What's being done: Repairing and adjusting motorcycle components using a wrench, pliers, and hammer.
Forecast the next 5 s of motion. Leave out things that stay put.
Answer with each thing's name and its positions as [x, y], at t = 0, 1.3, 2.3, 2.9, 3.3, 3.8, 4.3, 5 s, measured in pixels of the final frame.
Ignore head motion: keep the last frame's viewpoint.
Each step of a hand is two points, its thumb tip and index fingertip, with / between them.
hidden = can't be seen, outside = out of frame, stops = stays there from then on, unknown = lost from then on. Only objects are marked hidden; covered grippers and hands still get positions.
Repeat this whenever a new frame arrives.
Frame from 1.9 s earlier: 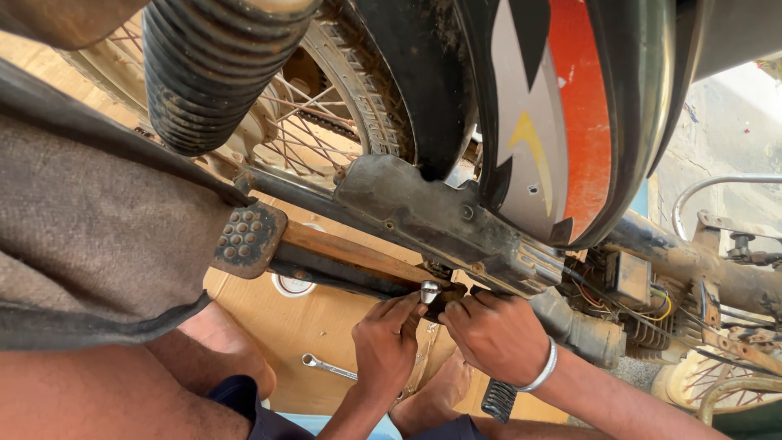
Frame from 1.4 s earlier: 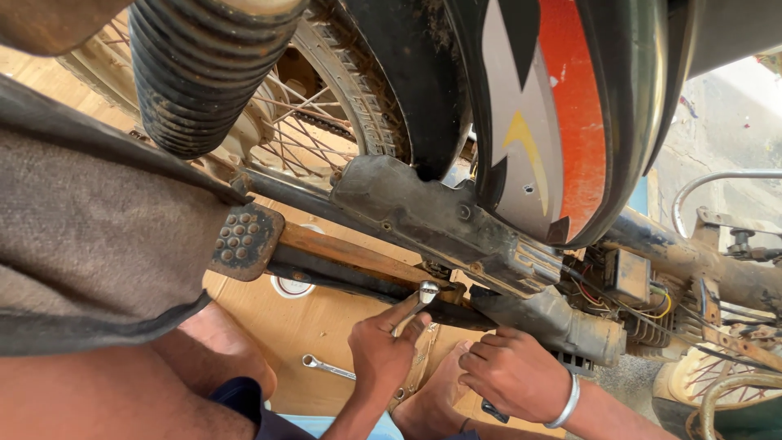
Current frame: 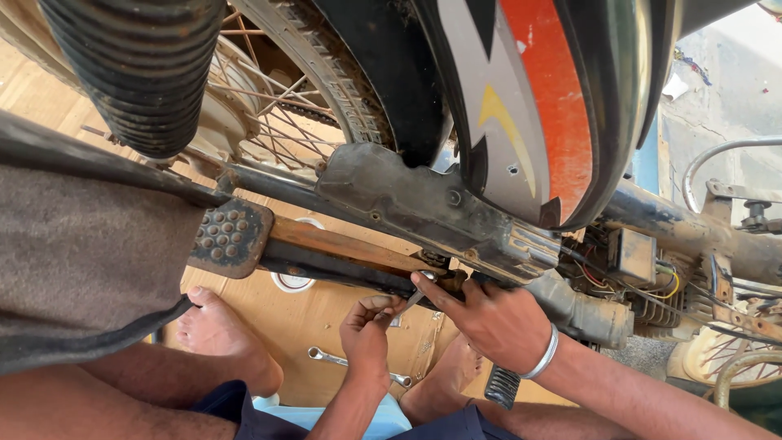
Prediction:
silver double-ended ring wrench: [404, 306] [405, 308] [402, 307] [405, 293] [403, 289] [403, 306] [405, 324] [408, 330]
left hand: [385, 313]/[387, 303] [361, 283]/[366, 274] [371, 265]/[376, 262] [352, 259]/[363, 249] [380, 259]/[388, 259] [396, 284]/[406, 292] [396, 312]/[398, 335] [395, 316]/[401, 330]
right hand: [462, 310]/[417, 275] [460, 319]/[409, 269] [462, 315]/[410, 263] [457, 315]/[414, 257] [449, 310]/[417, 255] [436, 313]/[416, 272] [428, 308]/[423, 293] [422, 321]/[418, 297]

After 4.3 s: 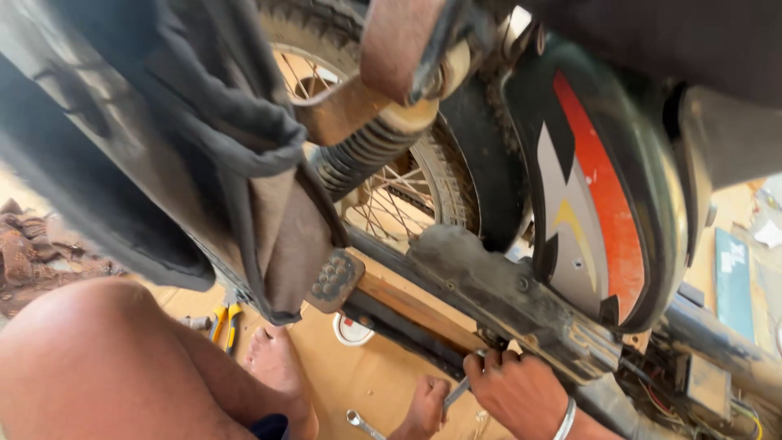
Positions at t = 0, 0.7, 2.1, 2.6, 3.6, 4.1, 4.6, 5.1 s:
silver double-ended ring wrench: [457, 392] [458, 400] [434, 373] [473, 309] [430, 209] [420, 251] [480, 217] [491, 225]
left hand: [445, 381]/[443, 406] [445, 384]/[447, 401] [445, 436]/[449, 437] [393, 342]/[382, 293] [402, 294]/[386, 159] [585, 272]/[510, 201] outside/[530, 22] outside
right hand: [489, 378]/[486, 362] [476, 393]/[475, 368] [430, 383]/[447, 358] [458, 271]/[440, 276] [419, 185]/[407, 191] [439, 199]/[403, 217] [480, 202]/[434, 211] [487, 210]/[444, 229]

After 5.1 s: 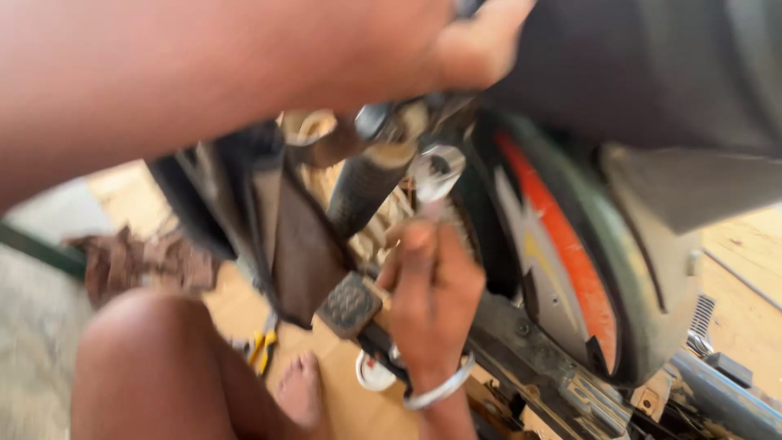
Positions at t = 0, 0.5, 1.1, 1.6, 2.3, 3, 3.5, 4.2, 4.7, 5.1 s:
silver double-ended ring wrench: [422, 238] [375, 233] [370, 237] [383, 251] [554, 411] [573, 333] [588, 274] [366, 147] [417, 210] [417, 190]
left hand: [488, 25]/[410, 56] [474, 66]/[408, 64] [468, 80]/[402, 89] [480, 77]/[399, 91] [433, 27]/outside outside outside outside outside outside
right hand: [412, 223]/[387, 239] [362, 212]/[349, 233] [356, 218]/[342, 245] [419, 212]/[364, 225] [619, 414]/[615, 342] outside/[678, 372] [585, 314]/[527, 233] [331, 190]/[342, 193] [437, 222]/[387, 214] [396, 207]/[359, 227]

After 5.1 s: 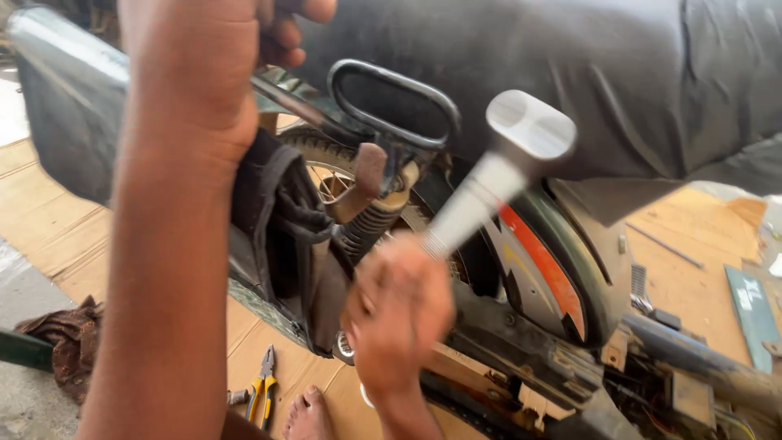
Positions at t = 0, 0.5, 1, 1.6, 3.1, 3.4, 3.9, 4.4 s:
silver double-ended ring wrench: [440, 242] [492, 319] [538, 368] [511, 321] [510, 309] [411, 250] [443, 302] [504, 383]
left hand: outside outside outside outside outside outside outside outside/[286, 14]
right hand: [432, 258]/[402, 275] [460, 277]/[427, 285] [415, 368]/[388, 376] [466, 291]/[426, 284] [478, 285]/[473, 290] [400, 271]/[407, 270] [399, 300]/[430, 290] [437, 332]/[440, 334]

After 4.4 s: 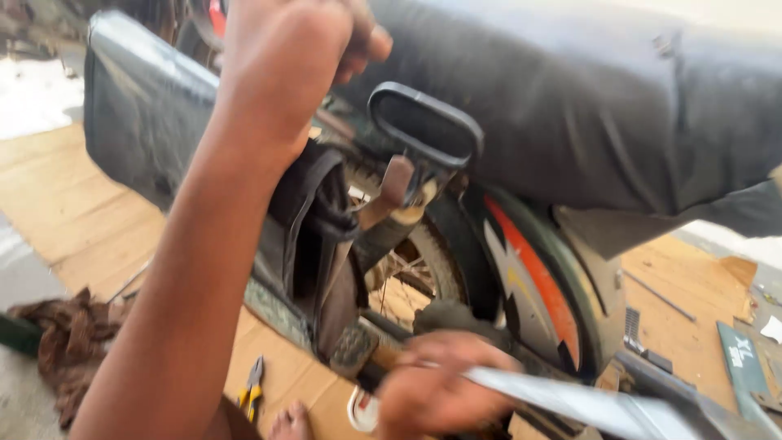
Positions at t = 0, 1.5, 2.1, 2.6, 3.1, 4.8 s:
silver double-ended ring wrench: [513, 385] [458, 312] [403, 269] [402, 263] [404, 256] [437, 385]
left hand: [358, 17]/[376, 32] [371, 47]/[381, 46] [379, 175]/[405, 56] [388, 164]/[439, 73] [380, 175]/[400, 129] unknown
right hand: [455, 331]/[457, 334] [423, 334]/[417, 313] [409, 308]/[417, 302] [401, 300]/[400, 299] [403, 295]/[403, 293] [458, 391]/[462, 380]

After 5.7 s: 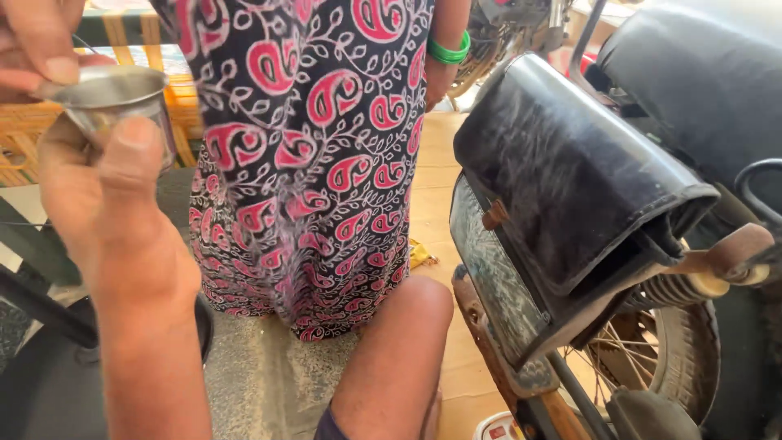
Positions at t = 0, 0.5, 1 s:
small steel cup: [120, 120] [151, 256] [165, 319]

